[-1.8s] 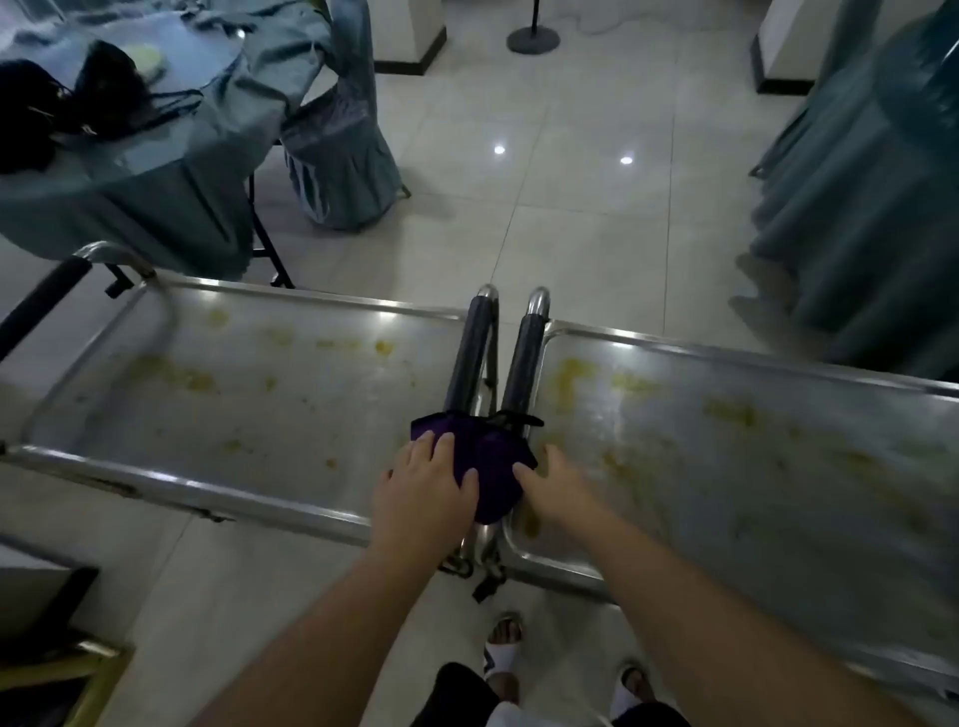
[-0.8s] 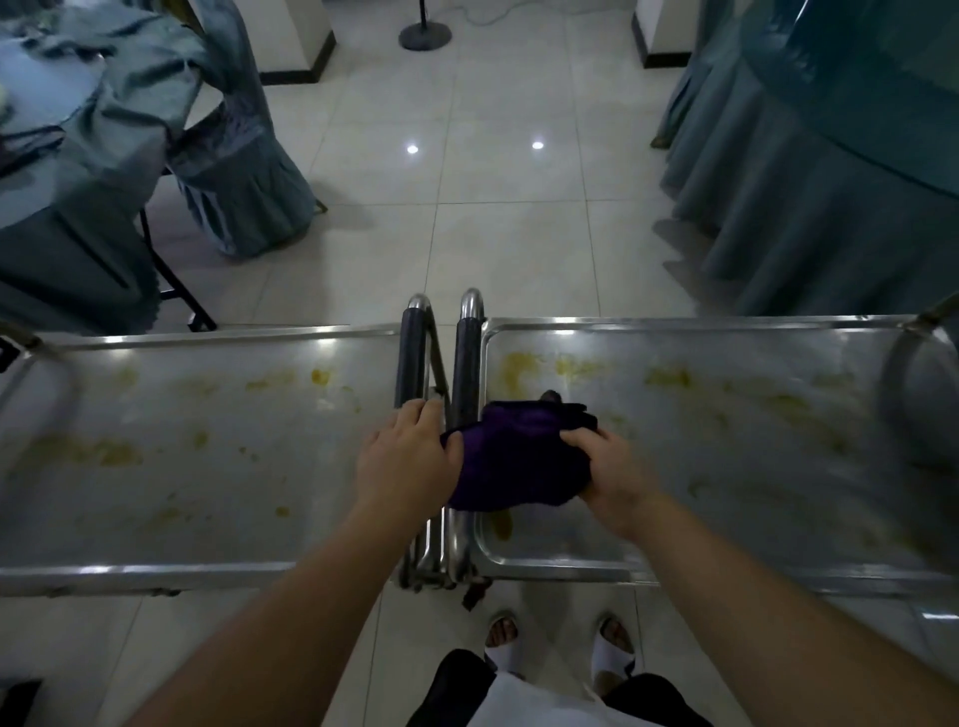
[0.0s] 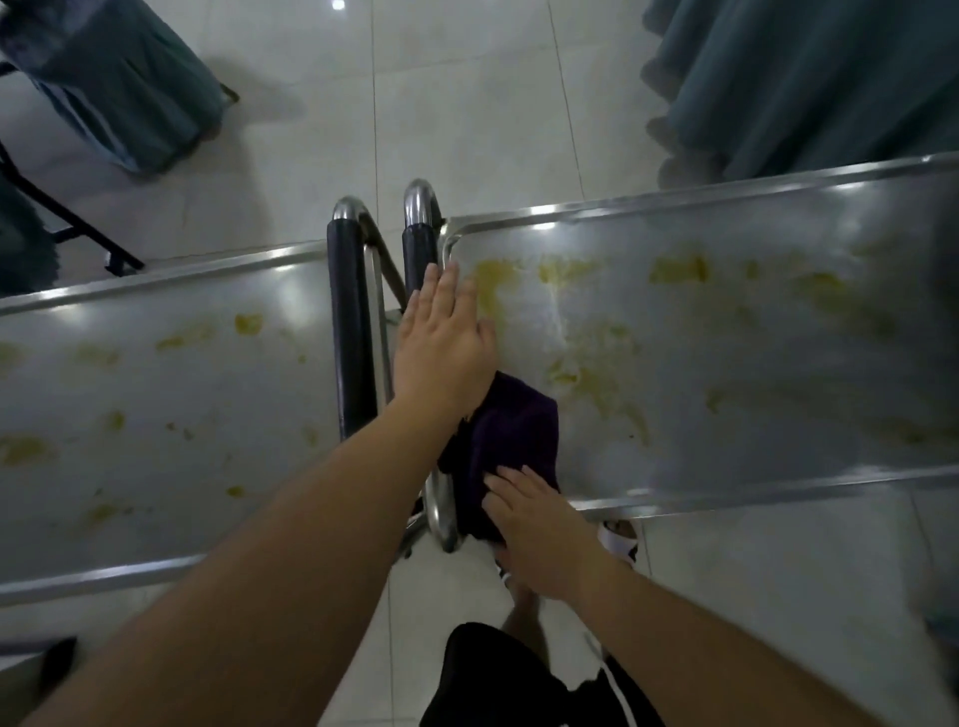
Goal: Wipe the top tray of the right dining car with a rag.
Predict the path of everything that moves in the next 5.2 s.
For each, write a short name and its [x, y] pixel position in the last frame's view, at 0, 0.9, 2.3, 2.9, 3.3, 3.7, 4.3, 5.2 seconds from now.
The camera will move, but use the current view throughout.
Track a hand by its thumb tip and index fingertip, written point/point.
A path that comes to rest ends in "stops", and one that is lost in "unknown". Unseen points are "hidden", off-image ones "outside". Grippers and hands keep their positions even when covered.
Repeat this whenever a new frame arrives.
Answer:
dark purple rag: [505, 450] [490, 246] [613, 331] [660, 282] [686, 259] [766, 434] [750, 220] [561, 452]
left hand: [483, 313]/[465, 266] [479, 311]/[448, 264] stops
right hand: [496, 539]/[489, 504] [462, 264]/[467, 224] [579, 353]/[587, 311] [619, 298]/[638, 265] [637, 271]/[661, 237] [712, 451]/[746, 410] [702, 221]/[734, 191] [526, 490]/[526, 434]

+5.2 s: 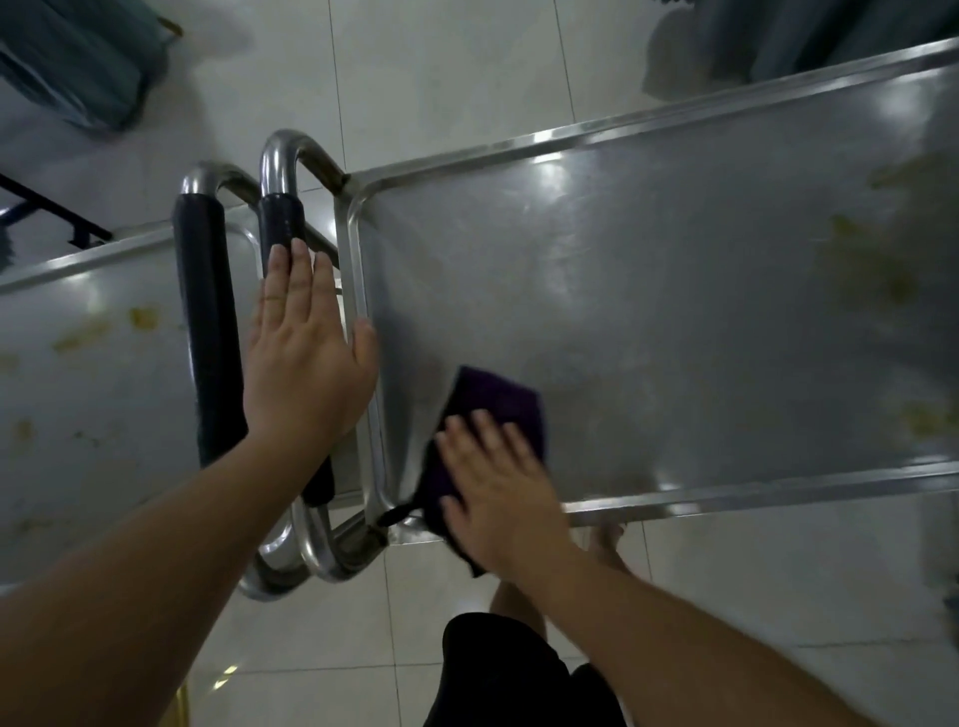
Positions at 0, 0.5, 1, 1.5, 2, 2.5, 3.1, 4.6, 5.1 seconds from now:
dark purple rag: [482, 457] [685, 403] [448, 451] [659, 297] [448, 339] [648, 230] [365, 285] [538, 444] [696, 428]
left hand: [360, 311]/[308, 250] [361, 312]/[312, 250] [358, 308]/[305, 247] [356, 312]/[310, 250] [353, 308]/[311, 251] [351, 306]/[311, 250] [346, 311]/[307, 247] [351, 309]/[310, 244] [359, 315]/[328, 244]
right hand: [449, 498]/[450, 432] [643, 425]/[658, 368] [414, 481]/[418, 418] [623, 318]/[635, 267] [409, 366]/[420, 305] [610, 255]/[624, 201] [337, 351]/[316, 290] [512, 484]/[505, 420] [658, 431]/[687, 372]

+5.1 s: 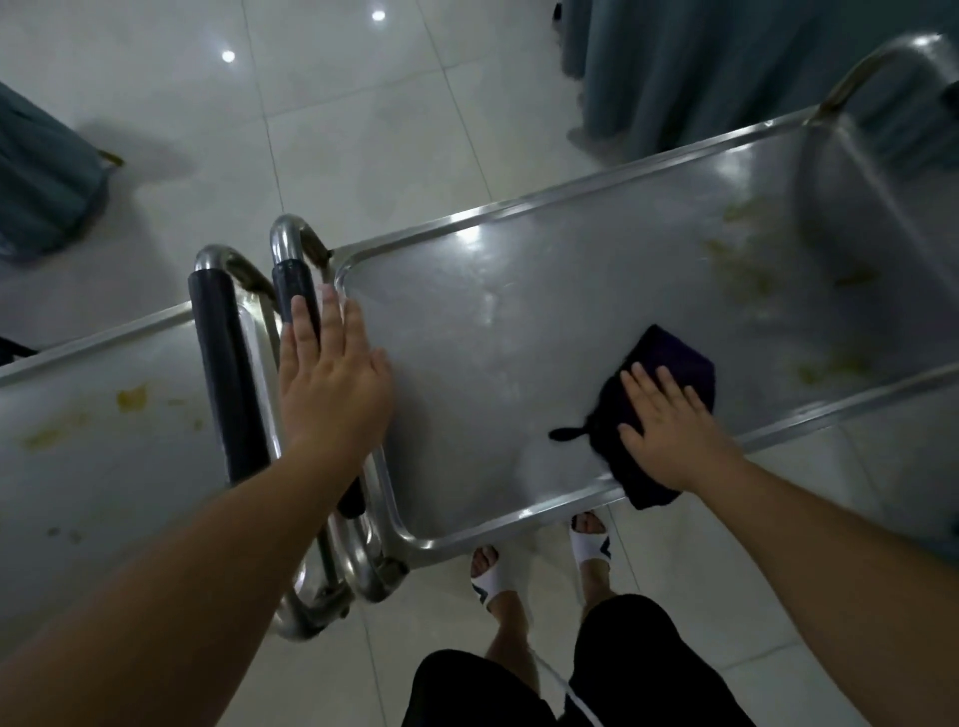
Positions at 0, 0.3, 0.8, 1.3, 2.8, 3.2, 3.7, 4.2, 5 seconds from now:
dark purple rag: [652, 412] [653, 411] [682, 403] [879, 342] [700, 275] [750, 211] [658, 227] [703, 168] [607, 209]
left hand: [372, 345]/[341, 293] [399, 382]/[393, 337] [593, 379]/[565, 351] [633, 336]/[598, 309] [596, 329]/[563, 299] stops
right hand: [623, 420]/[634, 369] [620, 420]/[630, 370] [662, 426]/[650, 380] [865, 364]/[842, 323] [670, 290]/[683, 249] [735, 234]/[715, 201] [633, 242]/[634, 201] [688, 168]/[680, 137] [594, 227]/[576, 187]

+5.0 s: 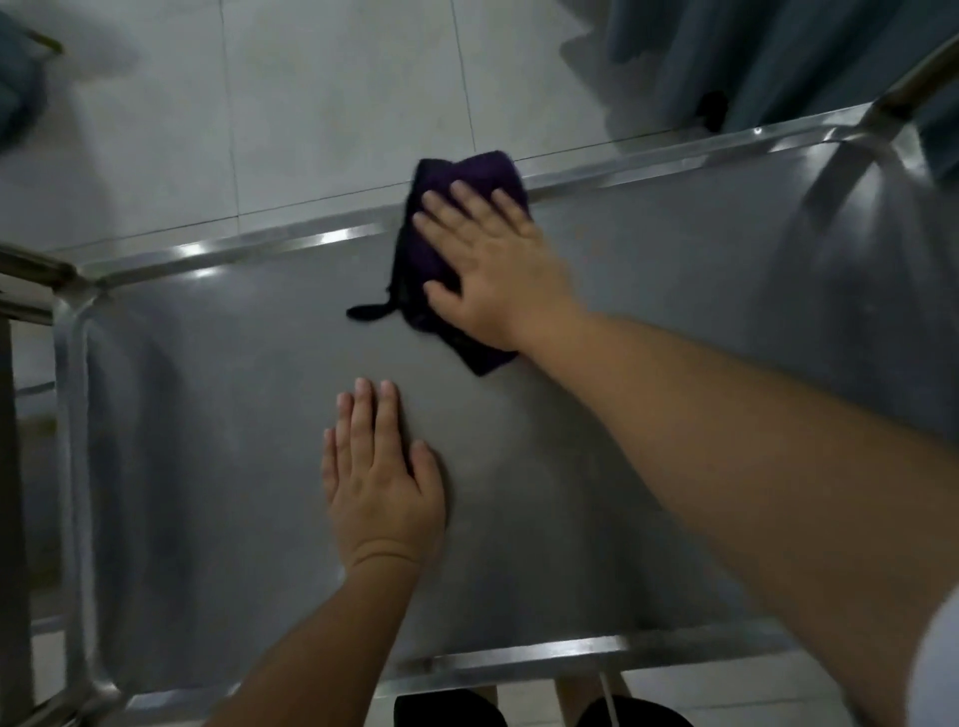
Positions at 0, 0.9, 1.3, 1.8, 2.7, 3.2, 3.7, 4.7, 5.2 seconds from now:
dark purple rag: [465, 255] [906, 544] [756, 184] [743, 555] [597, 544] [484, 256] [484, 266] [414, 372] [436, 623]
left hand: [412, 443]/[374, 387] [414, 445]/[378, 384] [409, 441]/[371, 381] [415, 443]/[376, 384] [415, 447]/[376, 387] [412, 442]/[372, 383] [278, 452]/[243, 395] [289, 457]/[252, 400] [285, 457]/[249, 398]
right hand: [431, 286]/[425, 212] [844, 549]/[890, 483] [706, 189]/[749, 125] [697, 599]/[725, 519] [556, 578]/[568, 495] [439, 271]/[469, 207] [436, 271]/[464, 204] [360, 393]/[401, 327] [378, 660]/[408, 604]

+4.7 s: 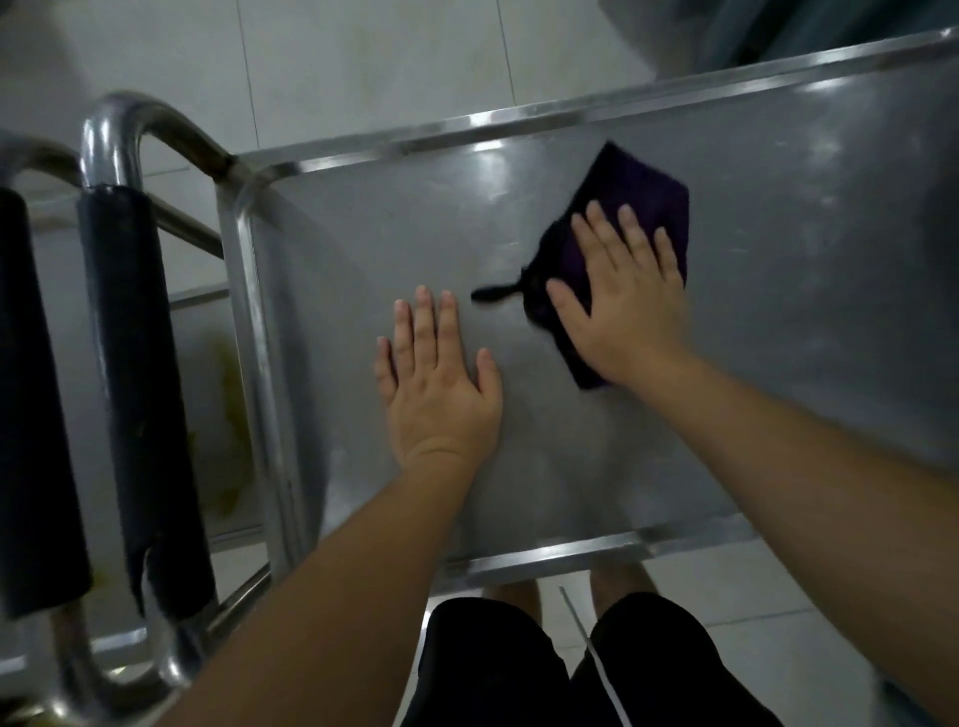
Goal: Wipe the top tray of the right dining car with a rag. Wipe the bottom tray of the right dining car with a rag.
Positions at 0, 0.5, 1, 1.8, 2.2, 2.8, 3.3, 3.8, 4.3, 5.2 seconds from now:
dark purple rag: [610, 262] [634, 499] [668, 586] outside outside [477, 533] [396, 473] [496, 449] [477, 431] [467, 381]
left hand: [475, 353]/[433, 297] [478, 350]/[438, 292] [517, 538]/[490, 490] outside outside/[409, 723] [387, 569]/[367, 558] [358, 508]/[364, 503] [353, 507]/[356, 508] [355, 509]/[354, 513] [356, 508]/[359, 525]
right hand: [557, 283]/[587, 222] [580, 536]/[598, 487] [617, 596]/[641, 564] outside [551, 694]/[579, 716] [460, 513]/[478, 519] [377, 471]/[385, 446] [475, 470]/[475, 430] [447, 442]/[458, 411] [437, 390]/[446, 360]

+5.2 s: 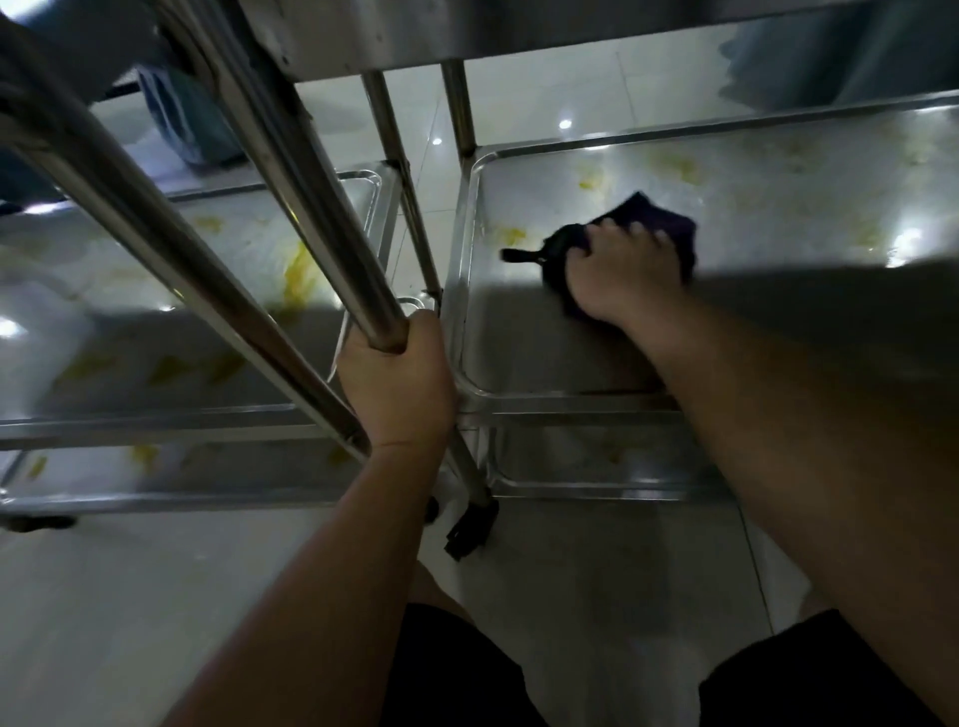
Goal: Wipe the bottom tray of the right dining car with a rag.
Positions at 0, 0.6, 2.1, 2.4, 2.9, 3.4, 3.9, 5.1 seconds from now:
dark purple rag: [622, 258] [591, 358] [915, 345] outside outside outside [938, 257] outside
left hand: [421, 319]/[414, 356] [419, 320]/[420, 352] [773, 345]/[752, 305] [786, 336]/[737, 309] [794, 333]/[731, 297] [781, 336]/[729, 293] [789, 342]/[726, 298] [788, 344]/[730, 289]
right hand: [580, 246]/[592, 240] [552, 371]/[543, 336] [875, 344]/[834, 307] outside outside/[922, 313] outside [906, 247]/[874, 232] outside

